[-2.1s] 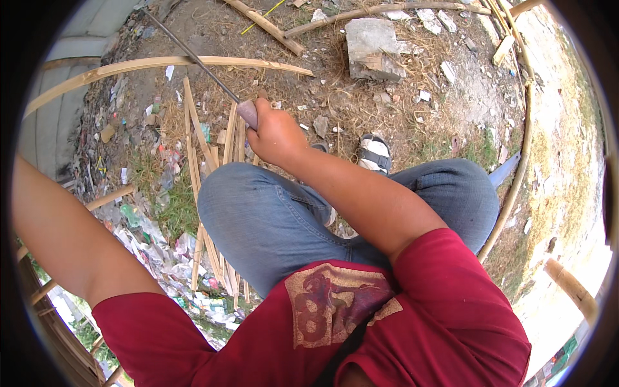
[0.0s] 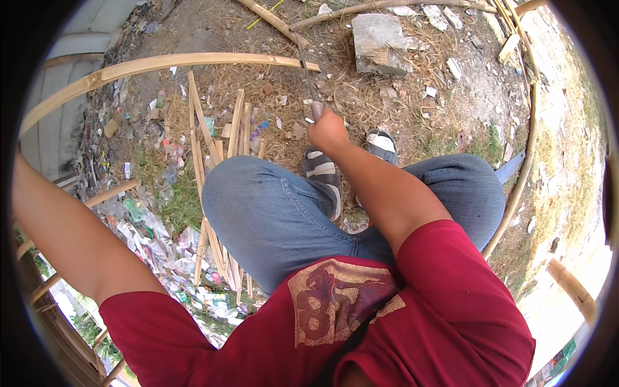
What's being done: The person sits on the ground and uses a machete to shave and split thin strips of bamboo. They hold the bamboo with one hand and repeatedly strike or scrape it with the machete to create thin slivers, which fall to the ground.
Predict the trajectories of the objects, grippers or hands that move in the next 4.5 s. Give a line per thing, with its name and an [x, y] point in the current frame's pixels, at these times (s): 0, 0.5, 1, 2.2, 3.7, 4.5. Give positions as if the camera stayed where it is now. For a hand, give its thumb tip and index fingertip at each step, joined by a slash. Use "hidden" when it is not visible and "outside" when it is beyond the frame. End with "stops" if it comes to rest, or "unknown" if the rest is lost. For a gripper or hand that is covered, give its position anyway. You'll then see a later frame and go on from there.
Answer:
machete with a grey-brown handle: [309, 83] [290, 80] [238, 2] outside [432, 11] outside
long split bamboo strip: hidden hidden hidden outside [128, 109] hidden
right hand: [313, 125]/[320, 117] [302, 111]/[312, 99] [230, 70]/[235, 13] outside [406, 14]/[437, 13] [348, 63]/[365, 51]

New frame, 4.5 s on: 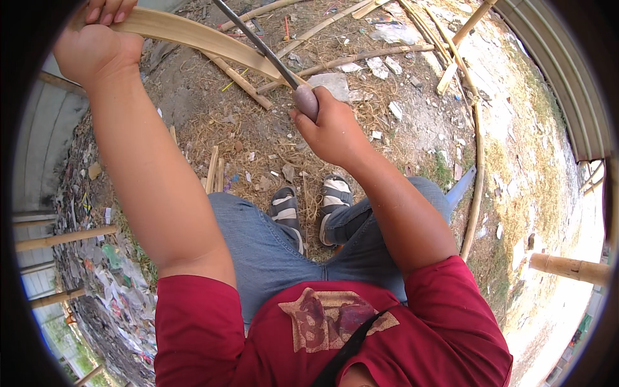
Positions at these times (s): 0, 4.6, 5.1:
machete with a grey-brown handle: [274, 61] [290, 83] [270, 83]
long split bamboo strip: [150, 23] [168, 22] [160, 29]
right hand: [298, 114]/[312, 104] [307, 130]/[317, 124] [292, 135]/[301, 128]

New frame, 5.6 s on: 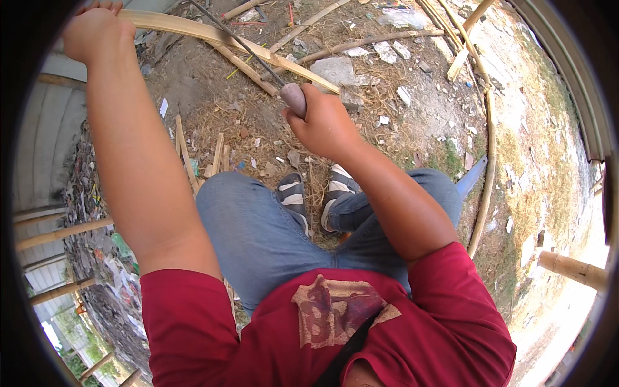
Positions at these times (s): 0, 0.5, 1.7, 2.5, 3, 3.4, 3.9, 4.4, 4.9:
machete with a grey-brown handle: [259, 61] [266, 54] [311, 54] [287, 57] [287, 65] [268, 66] [309, 46] [308, 32] [251, 49]
long split bamboo strip: [150, 20] [150, 10] hidden hidden [163, 14] [157, 22] [148, 34] [111, 91] [102, 131]
right hand: [292, 113]/[302, 104] [300, 110]/[309, 98] [325, 110]/[329, 99] [304, 118]/[310, 105] [306, 118]/[315, 108] [294, 124]/[302, 110] [311, 94]/[323, 85] [304, 81]/[316, 67] [257, 98]/[267, 84]

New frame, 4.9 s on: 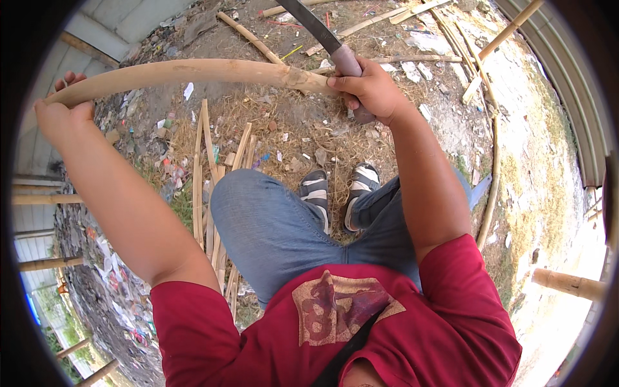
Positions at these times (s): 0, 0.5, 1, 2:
machete with a grey-brown handle: [329, 42] [325, 25] outside outside
long split bamboo strip: [160, 73] [272, 87] [281, 22] outside
left hand: [40, 110]/[58, 90] [186, 112]/[155, 91] [267, 63]/[266, 71] [303, 42]/[278, 43]
right hand: [329, 84]/[333, 76] [329, 62]/[338, 56] outside [309, 26]/[327, 43]

